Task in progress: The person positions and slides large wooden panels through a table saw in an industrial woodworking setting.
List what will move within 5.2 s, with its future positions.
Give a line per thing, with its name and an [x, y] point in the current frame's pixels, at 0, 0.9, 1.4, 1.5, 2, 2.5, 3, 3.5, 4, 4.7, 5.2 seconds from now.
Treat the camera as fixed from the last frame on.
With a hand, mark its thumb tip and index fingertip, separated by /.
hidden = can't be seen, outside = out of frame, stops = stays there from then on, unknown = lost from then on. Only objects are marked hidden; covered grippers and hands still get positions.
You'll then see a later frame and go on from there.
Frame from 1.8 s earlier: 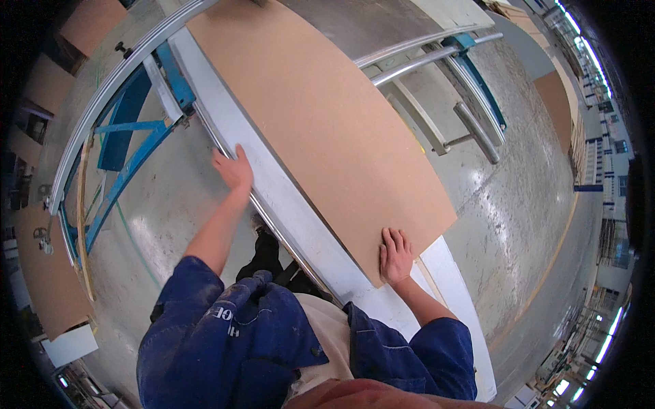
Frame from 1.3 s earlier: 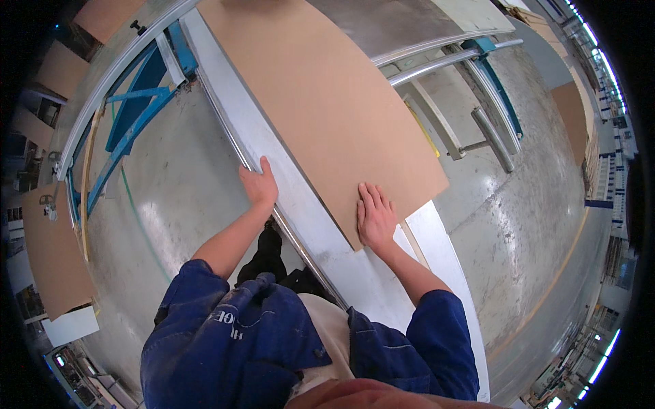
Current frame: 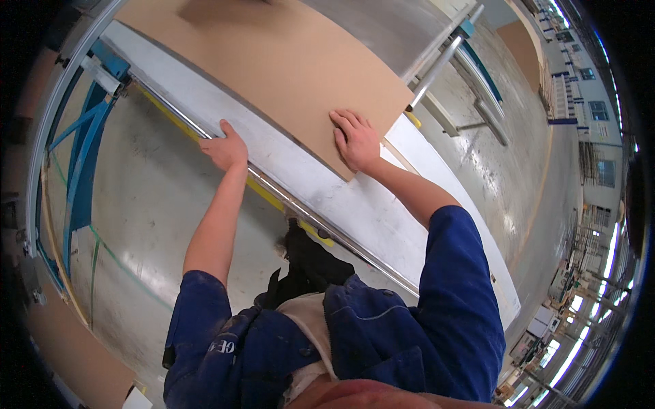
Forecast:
large brown MDF panel: [276, 61] [264, 65] [254, 52] [253, 47] [239, 44] [232, 36] [242, 77] [261, 90] [315, 129] [377, 167] [377, 167]
silver sliding saw table: [307, 179] [308, 184] [316, 187] [317, 185] [321, 183] [342, 176] [386, 197] [430, 226] [464, 275] [477, 318] [499, 364]
left hand: [224, 121]/[201, 141] [200, 128]/[206, 141] [196, 130]/[206, 137] [196, 130]/[206, 137] [206, 126]/[211, 133] [251, 78]/[251, 82] [259, 135]/[261, 141] [284, 155]/[289, 161] [354, 208]/[355, 212] [293, 326]/[293, 323] [333, 322]/[330, 320]
right hand: [337, 131]/[334, 114] [332, 128]/[328, 110] [328, 128]/[325, 108] [328, 128]/[324, 108] [333, 137]/[332, 117] [427, 264]/[424, 266] [411, 271]/[438, 279] [448, 288]/[428, 290] [465, 291]/[465, 297] [466, 265]/[472, 261] [478, 294]/[484, 288]

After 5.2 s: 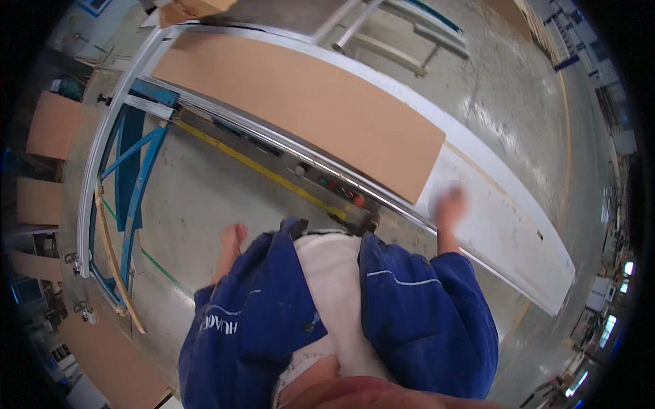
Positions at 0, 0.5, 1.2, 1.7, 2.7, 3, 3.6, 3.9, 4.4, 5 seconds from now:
large brown MDF panel: [302, 102] [365, 141] [374, 133] [373, 104] [372, 108] [362, 105] [364, 116] [368, 117] [376, 119] [380, 115]
silver sliding saw table: [384, 164] [384, 164] [384, 164] [384, 164] [351, 191] [349, 181] [359, 202] [360, 207] [391, 216] [411, 217]
left hand: [241, 229]/[241, 230] [313, 190]/[298, 183] [354, 158]/[324, 147] [351, 120]/[320, 109] [276, 150]/[268, 171] [267, 142]/[259, 162] [251, 139]/[246, 164] [249, 135]/[244, 161] [341, 195]/[316, 211] [352, 199]/[329, 216]
right hand: [448, 197]/[456, 189] [477, 251]/[490, 235] [458, 269]/[479, 247] [460, 242]/[479, 220] [464, 237]/[473, 215] [462, 230]/[468, 207] [460, 225]/[464, 199] [460, 220]/[463, 192] [458, 212]/[460, 186] [453, 204]/[453, 183]

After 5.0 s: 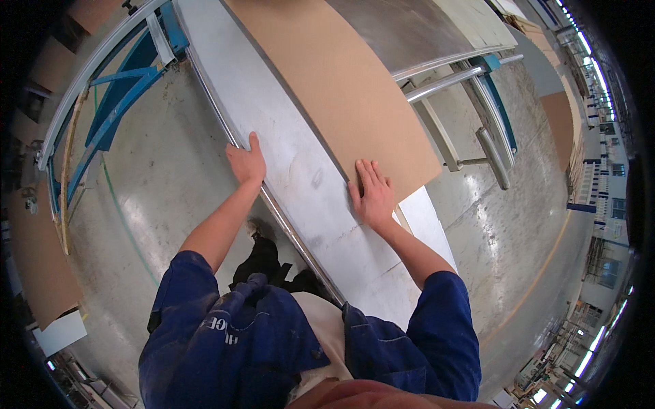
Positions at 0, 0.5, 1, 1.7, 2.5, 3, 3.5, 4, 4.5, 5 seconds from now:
large brown MDF panel: [338, 87] [330, 82] [335, 89] [331, 87] [313, 57] [288, 43] [282, 79] [304, 127] [346, 185] [378, 217]
silver sliding saw table: [322, 194] [323, 193] [331, 191] [320, 184] [317, 173] [348, 167] [345, 178] [364, 202] [379, 218] [389, 286]
left hand: [254, 135]/[232, 145] [255, 132]/[232, 141] [253, 128]/[229, 139] [244, 122]/[224, 134] [243, 115]/[223, 130] [298, 83]/[296, 86] [278, 123]/[284, 128] [305, 183]/[304, 188] [342, 230]/[340, 233] [321, 282]/[319, 278]
right hand: [352, 185]/[361, 162] [354, 181]/[359, 163] [354, 177]/[358, 160] [348, 172]/[353, 154] [344, 161]/[348, 142] [395, 282]/[406, 283] [408, 313]/[394, 324] [411, 321]/[400, 332] [422, 334]/[411, 344] [433, 313]/[443, 314]

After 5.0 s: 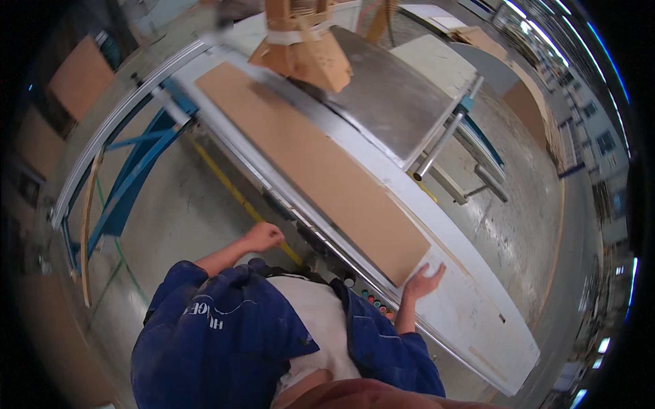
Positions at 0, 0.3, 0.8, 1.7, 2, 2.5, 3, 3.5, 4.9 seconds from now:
large brown MDF panel: [317, 166] [328, 173] [357, 208] [431, 302] [423, 300] [420, 253] [422, 221] [421, 222] [431, 238]
left hand: [279, 239]/[278, 240] [199, 306]/[203, 307] [231, 330]/[232, 331] [390, 310]/[373, 296] [398, 319]/[381, 299] [391, 259]/[368, 237] [394, 230]/[369, 207] [391, 226]/[367, 204] [374, 213]/[353, 189]
right hand: [427, 267]/[443, 267] [405, 266]/[421, 259] [432, 300]/[448, 294] [486, 377]/[487, 377] [489, 382]/[486, 384] [490, 357]/[486, 360] [499, 333]/[496, 338] [496, 332]/[502, 336] [469, 349]/[478, 333]

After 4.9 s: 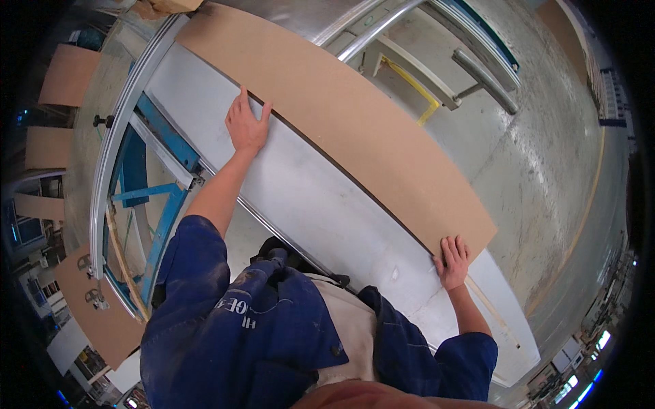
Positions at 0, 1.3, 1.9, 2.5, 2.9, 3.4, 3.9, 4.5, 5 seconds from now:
large brown MDF panel: [343, 118] [326, 118] [278, 95] [246, 85] [224, 76] [216, 66] [195, 62] [176, 55] [165, 53]
silver sliding saw table: [312, 199] [354, 234] [285, 220] [241, 189] [227, 161] [224, 131] [213, 120] [201, 110] [198, 110]
left hand: [269, 105]/[241, 90] [273, 190]/[249, 204] [239, 177]/[219, 192] [206, 153]/[190, 169] [193, 138]/[179, 155] [185, 123]/[173, 138] [171, 113]/[161, 128] [159, 102]/[150, 119] [155, 98]/[146, 114]
right hand: [433, 258]/[443, 239] [391, 194]/[391, 180] [348, 171]/[346, 157] [299, 140]/[297, 127] [272, 120]/[271, 108] [255, 102]/[256, 92] [229, 89]/[230, 80] [208, 78]/[209, 70] [199, 74]/[200, 67]

